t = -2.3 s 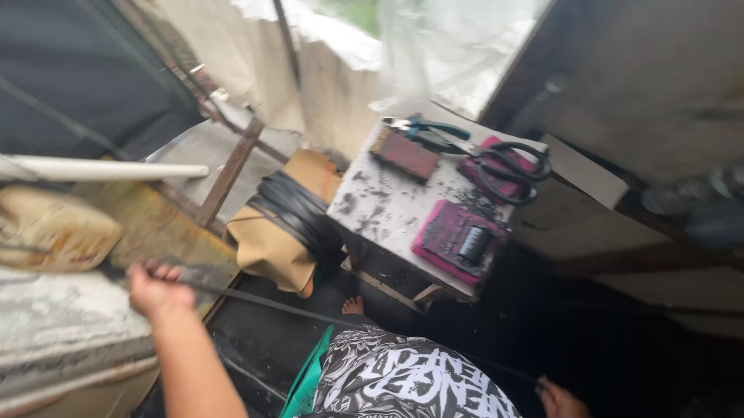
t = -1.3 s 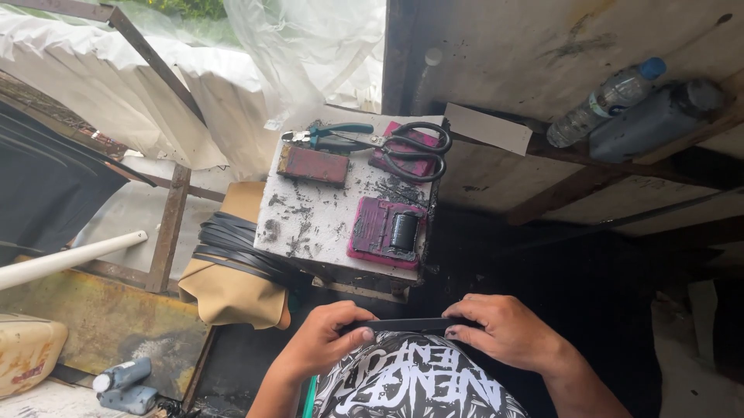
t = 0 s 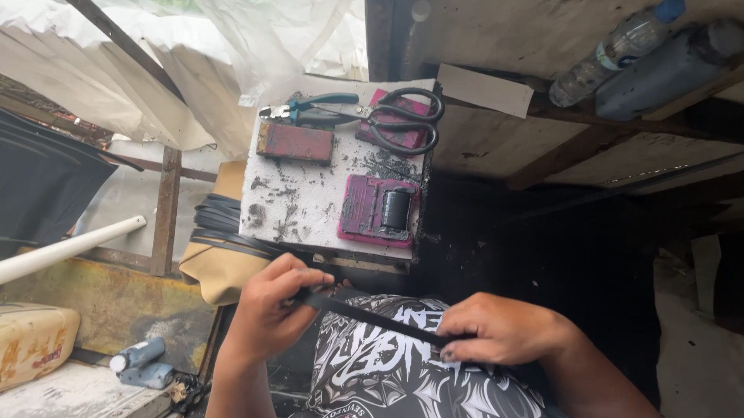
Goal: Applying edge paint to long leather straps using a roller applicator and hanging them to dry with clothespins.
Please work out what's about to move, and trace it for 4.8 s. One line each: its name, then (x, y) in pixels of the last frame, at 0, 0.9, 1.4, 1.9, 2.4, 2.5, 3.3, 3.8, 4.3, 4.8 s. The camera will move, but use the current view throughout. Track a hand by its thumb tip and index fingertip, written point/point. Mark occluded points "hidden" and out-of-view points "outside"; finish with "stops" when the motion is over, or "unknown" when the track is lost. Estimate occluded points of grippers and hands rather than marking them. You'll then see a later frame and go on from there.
long black leather strap: (378, 320) (378, 269) (304, 205) (309, 189) (312, 189) (312, 190) (345, 200) (393, 209) (433, 214) (450, 222)
left hand: (327, 291)/(328, 280) (296, 293)/(297, 275) (205, 214)/(209, 206) (239, 185)/(242, 175) (245, 184)/(243, 178) (240, 183)/(241, 178) (276, 190)/(278, 189) (316, 195)/(319, 195) (362, 195)/(360, 198) (384, 209)/(383, 207)
right hand: (441, 358)/(450, 353) (471, 264)/(467, 252) (418, 212)/(408, 208) (400, 201)/(392, 204) (398, 199)/(389, 202) (394, 202)/(385, 204) (430, 208)/(421, 212) (478, 218)/(468, 221) (520, 227)/(513, 229) (540, 234)/(534, 224)

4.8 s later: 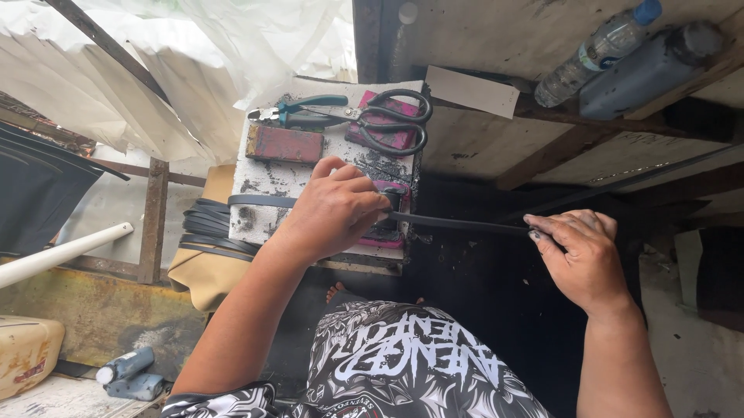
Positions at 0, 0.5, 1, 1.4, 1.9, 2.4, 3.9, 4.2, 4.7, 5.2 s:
long black leather strap: (448, 223) (406, 221) (340, 205) (357, 211) (417, 219) (441, 230) (354, 210) (398, 215) (443, 222) (451, 229)
left hand: (383, 211)/(382, 209) (391, 219)/(396, 213) (297, 205)/(298, 196) (309, 206)/(310, 204) (365, 214)/(365, 213) (394, 216)/(393, 215) (293, 201)/(294, 201) (330, 204)/(333, 206) (377, 213)/(379, 212) (389, 212)/(387, 210)
right hand: (535, 232)/(529, 223) (433, 222)/(419, 218) (410, 214)/(391, 211) (421, 219)/(405, 218) (482, 228)/(466, 227) (502, 238)/(491, 236) (438, 218)/(419, 217) (480, 225)/(461, 225) (522, 236)/(506, 235) (525, 240)/(510, 235)

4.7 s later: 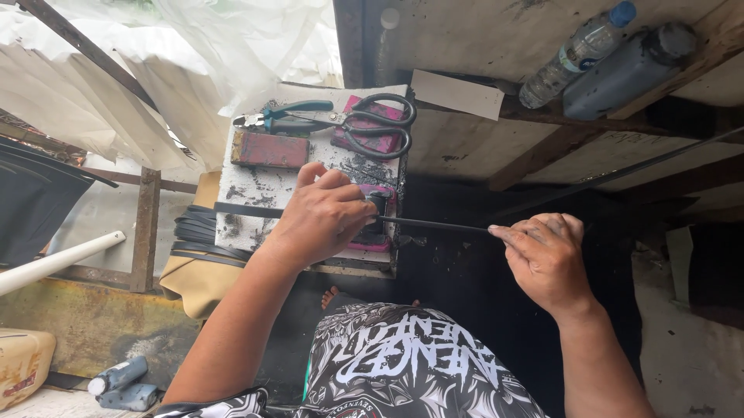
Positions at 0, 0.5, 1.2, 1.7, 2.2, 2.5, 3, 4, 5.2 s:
long black leather strap: (432, 224) (440, 231) (374, 221) (330, 210) (373, 215) (415, 220) (439, 226) (354, 211) (423, 220)
left hand: (366, 216)/(368, 215) (377, 215)/(375, 213) (321, 217)/(325, 203) (266, 205)/(269, 200) (305, 207)/(309, 207) (344, 211)/(345, 212) (368, 209)/(368, 207) (292, 210)/(293, 199) (359, 215)/(358, 215)
right hand: (510, 236)/(494, 236) (514, 240)/(499, 235) (436, 223)/(417, 220) (411, 216)/(392, 212) (455, 224)/(439, 222) (497, 231)/(478, 230) (514, 237)/(499, 232) (428, 218)/(416, 213) (491, 230)/(477, 227)

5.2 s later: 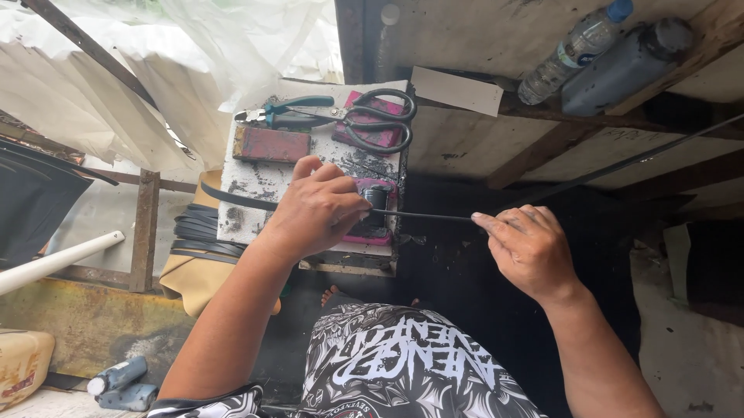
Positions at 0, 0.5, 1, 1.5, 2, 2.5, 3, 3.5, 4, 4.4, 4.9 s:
long black leather strap: (424, 216) (440, 219) (418, 211) (347, 201) (329, 200) (394, 208) (435, 212) (442, 213) (413, 207) (347, 198) (331, 197)
left hand: (361, 211)/(360, 211) (373, 204)/(375, 202) (384, 202)/(385, 195) (287, 200)/(288, 188) (272, 197)/(274, 193) (330, 202)/(332, 201) (368, 207)/(371, 204) (379, 199)/(382, 191) (377, 198)/(382, 186) (280, 193)/(281, 184) (270, 191)/(272, 188)
right hand: (492, 225)/(478, 223) (507, 222)/(490, 219) (462, 206)/(439, 202) (420, 210)/(405, 204) (398, 207)/(380, 203) (459, 218)/(445, 215) (497, 221)/(484, 217) (508, 210)/(484, 207) (450, 209)/(429, 204) (417, 205)/(403, 201) (403, 203)/(383, 199)

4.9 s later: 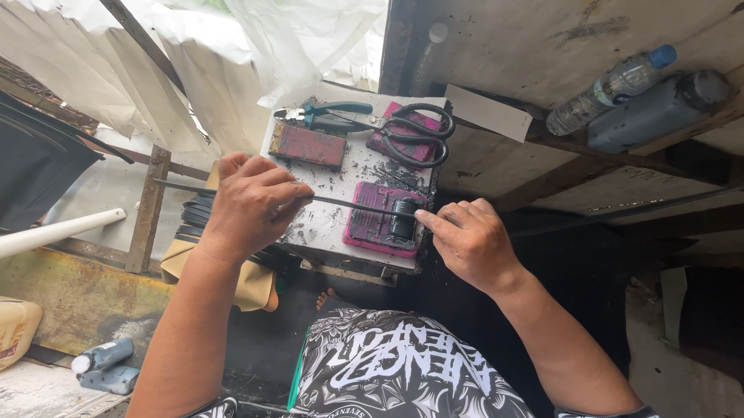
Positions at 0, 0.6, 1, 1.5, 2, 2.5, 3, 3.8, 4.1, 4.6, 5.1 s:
long black leather strap: (366, 208) (437, 228) (465, 237) (473, 235) (454, 231) (392, 208) (371, 207) (439, 228) (460, 233) (460, 232) (479, 241)
left hand: (306, 195)/(310, 193) (372, 212)/(375, 214) (396, 218)/(400, 214) (410, 207)/(412, 205) (413, 211)/(416, 202) (312, 198)/(315, 187) (294, 194)/(299, 189) (351, 207)/(354, 208) (374, 213)/(377, 213) (367, 210)/(373, 211) (391, 212)/(395, 217)
right hand: (435, 222)/(417, 216) (504, 247)/(489, 243) (523, 253)/(512, 247) (534, 242)/(515, 237) (495, 238)/(476, 231) (478, 228)/(464, 221) (457, 225)/(445, 225) (516, 248)/(503, 244) (536, 256)/(523, 252) (541, 254)/(529, 252) (564, 269)/(551, 260)

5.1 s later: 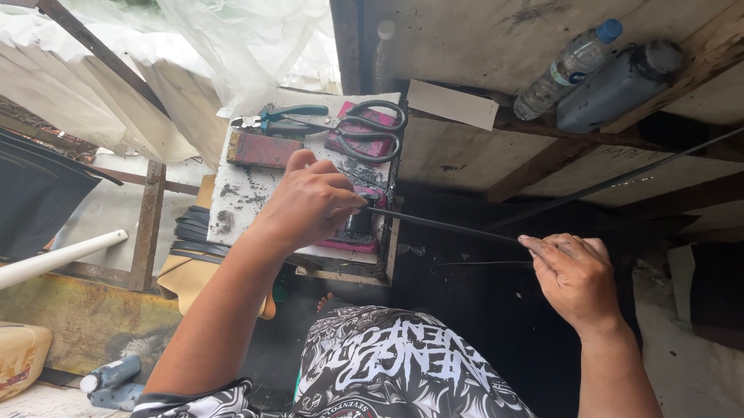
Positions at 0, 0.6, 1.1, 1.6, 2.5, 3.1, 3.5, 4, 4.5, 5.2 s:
long black leather strap: (448, 228) (468, 229) (513, 253) (629, 238) (594, 242) (576, 233) (573, 232) (566, 228) (556, 221) (547, 218)
left hand: (356, 206)/(360, 210) (368, 206)/(372, 209) (403, 221)/(408, 218) (457, 263)/(452, 268) (456, 278)/(451, 283) (441, 277)/(441, 282) (439, 277)/(442, 282) (432, 281)/(434, 285) (425, 281)/(428, 285) (415, 278)/(412, 283)
right hand: (538, 250)/(523, 241) (564, 256)/(555, 243) (616, 279)/(606, 267) (650, 278)/(646, 264) (618, 267)/(615, 254) (602, 258)/(599, 243) (592, 256)/(588, 240) (585, 252)/(583, 237) (573, 248)/(573, 234) (566, 241)/(559, 224)

